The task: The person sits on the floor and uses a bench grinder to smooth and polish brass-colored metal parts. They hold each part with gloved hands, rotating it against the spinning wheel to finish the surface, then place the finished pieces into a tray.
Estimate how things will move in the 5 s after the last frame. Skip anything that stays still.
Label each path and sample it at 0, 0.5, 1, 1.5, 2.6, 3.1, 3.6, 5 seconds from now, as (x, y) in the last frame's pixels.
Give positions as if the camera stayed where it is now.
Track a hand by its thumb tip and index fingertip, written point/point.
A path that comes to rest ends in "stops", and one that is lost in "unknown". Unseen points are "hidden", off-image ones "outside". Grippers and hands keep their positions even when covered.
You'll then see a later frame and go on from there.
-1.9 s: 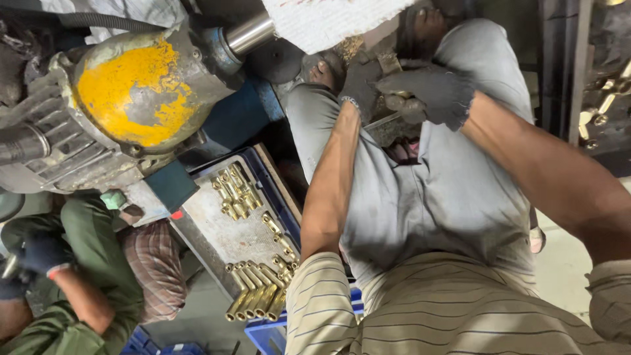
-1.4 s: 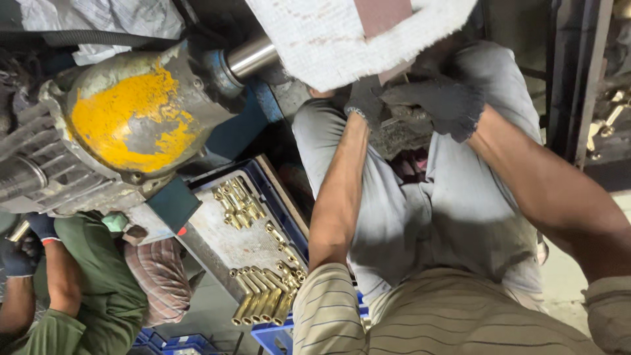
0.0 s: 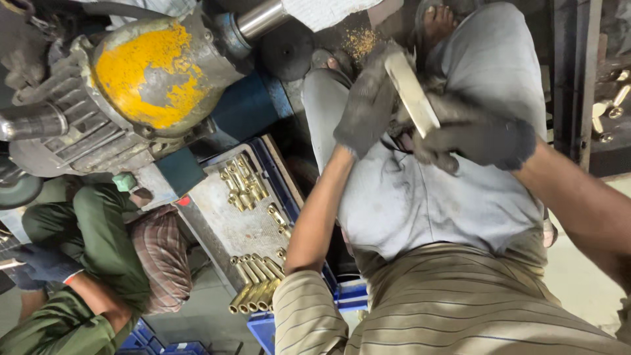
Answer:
brass lever handle: (412, 95) (404, 60) (417, 60) (403, 42) (401, 131) (395, 55) (396, 52) (424, 118)
left hand: (384, 74)/(396, 55) (397, 54)/(401, 51) (408, 69)/(411, 63) (400, 38)/(409, 37) (370, 133)/(371, 108) (378, 80)/(379, 68) (381, 67)/(384, 63) (386, 92)/(394, 89)
right hand: (428, 137)/(403, 120) (395, 55)/(392, 67) (402, 37)/(401, 53) (394, 46)/(398, 59) (444, 142)/(415, 127) (422, 50)/(417, 37) (424, 19)/(413, 34) (448, 58)/(432, 102)

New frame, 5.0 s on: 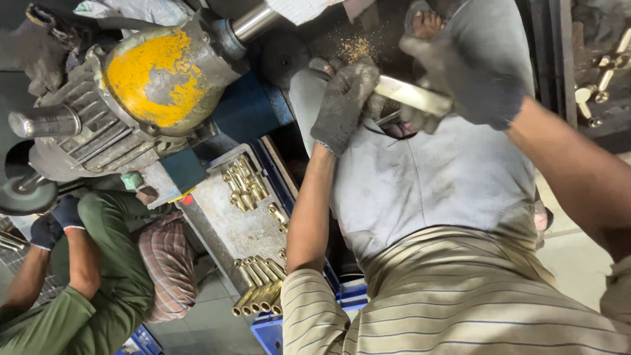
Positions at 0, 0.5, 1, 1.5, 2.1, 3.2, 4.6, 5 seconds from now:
brass lever handle: (412, 96) (395, 48) (402, 46) (402, 33) (410, 83) (400, 42) (426, 82) (446, 109)
left hand: (375, 73)/(382, 71) (360, 37)/(365, 35) (375, 45)/(374, 44) (370, 38)/(368, 39) (353, 100)/(361, 88) (348, 35)/(355, 28) (374, 122)/(398, 107) (352, 111)/(367, 104)
right hand: (429, 33)/(419, 80) outside/(420, 29) outside/(423, 19) outside/(419, 5) (476, 24)/(427, 18) outside/(420, 14) (487, 24)/(425, 40) (515, 73)/(418, 92)

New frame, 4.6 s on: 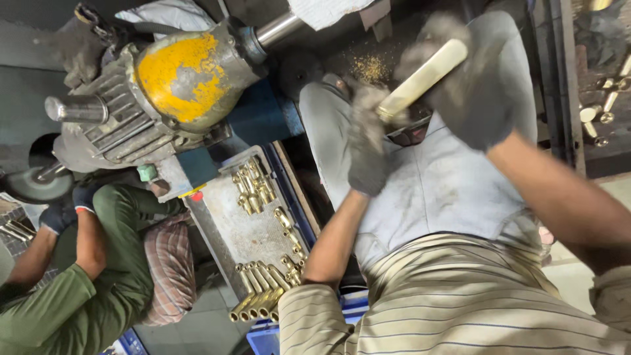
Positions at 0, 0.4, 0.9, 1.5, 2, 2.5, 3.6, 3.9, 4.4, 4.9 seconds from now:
brass lever handle: (422, 80) (439, 108) (436, 112) (426, 121) (416, 104) (415, 108) (412, 76) (412, 78) (420, 79) (419, 81)
left hand: (373, 115)/(396, 104) (354, 107)/(368, 101) (376, 100)/(385, 87) (398, 102)/(406, 85) (386, 98)/(392, 83) (390, 92)/(393, 71) (398, 70)/(407, 68) (401, 74)/(408, 67) (407, 89)/(406, 76) (419, 89)/(417, 72)
right hand: (475, 27)/(422, 44) (500, 72)/(415, 94) (471, 81)/(412, 102) (456, 81)/(405, 117) (434, 151)/(445, 110) (429, 149)/(439, 120) (408, 77)/(406, 88) (406, 65)/(402, 72) (418, 59)/(411, 61) (417, 67)/(409, 66)

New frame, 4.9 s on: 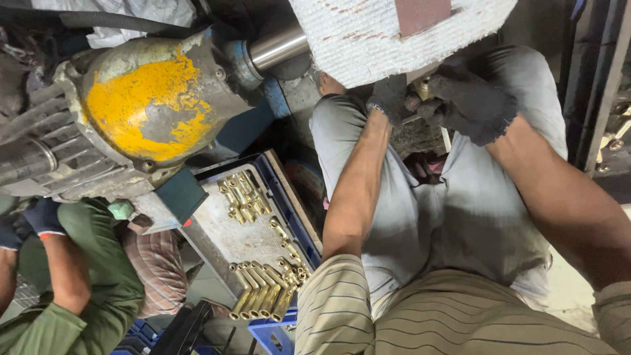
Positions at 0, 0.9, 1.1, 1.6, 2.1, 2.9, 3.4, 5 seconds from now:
brass lever handle: (423, 85) (436, 206) (434, 202) (436, 192) (427, 176) (427, 129) (422, 101) (441, 73)
left hand: (417, 84)/(417, 62) (423, 169)/(429, 144) (420, 167)/(428, 144) (415, 159)/(426, 135) (382, 140)/(392, 119) (370, 108)/(387, 111) (386, 70)/(403, 75) (409, 44)/(416, 28)
right hand: (429, 85)/(418, 82) (453, 281)/(420, 219) (449, 276)/(415, 215) (455, 269)/(418, 202) (451, 254)/(419, 200) (460, 161)/(460, 141) (438, 133)/(447, 103) (428, 98)/(459, 45)

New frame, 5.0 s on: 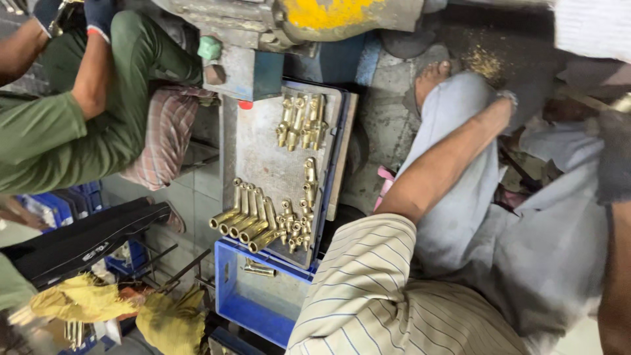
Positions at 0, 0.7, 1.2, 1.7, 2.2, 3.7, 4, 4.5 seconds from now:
brass lever handle: (587, 101) (567, 150) (554, 163) (547, 162) (547, 159) (562, 167) (537, 165) (550, 161)
left hand: (551, 77)/(561, 68) (517, 96)/(535, 88) (508, 110)/(539, 94) (500, 109)/(529, 93) (513, 108)/(525, 102) (504, 110)/(518, 97) (527, 121)/(542, 109) (543, 133)/(563, 121)
right hand: (600, 94)/outside (559, 201)/(602, 160) (539, 224)/(577, 186) (537, 220)/(575, 184) (545, 218)/(561, 188) (531, 218)/(536, 171) (523, 220)/(533, 170) (535, 212)/(537, 157)

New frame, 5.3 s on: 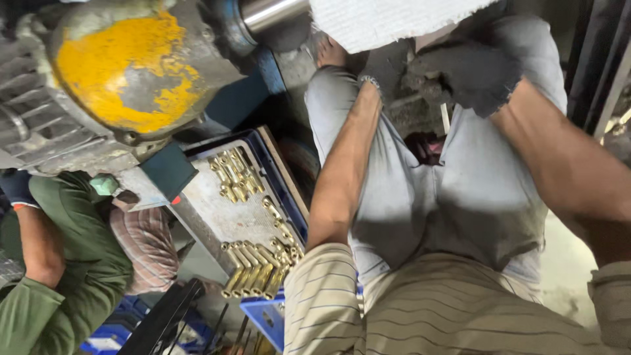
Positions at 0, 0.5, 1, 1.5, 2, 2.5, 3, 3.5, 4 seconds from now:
brass lever handle: (420, 120) (419, 117) (420, 60) (423, 54) (410, 47) (428, 136) (417, 79) (392, 32) (404, 26)
left hand: (404, 53)/(406, 53) (398, 94)/(406, 73) (406, 56)/(407, 58) (409, 57)/(413, 45) (400, 44)/(405, 39) (391, 112)/(398, 83) (360, 97)/(363, 75) (355, 42)/(351, 18) (370, 46)/(367, 25)
right hand: (411, 68)/(418, 76) (430, 180)/(408, 136) (417, 89)/(422, 103) (423, 51)/(414, 53) (406, 65)/(423, 100) (456, 199)/(432, 113) (489, 39)/(457, 39) (426, 26)/(424, 5) (435, 27)/(434, 9)

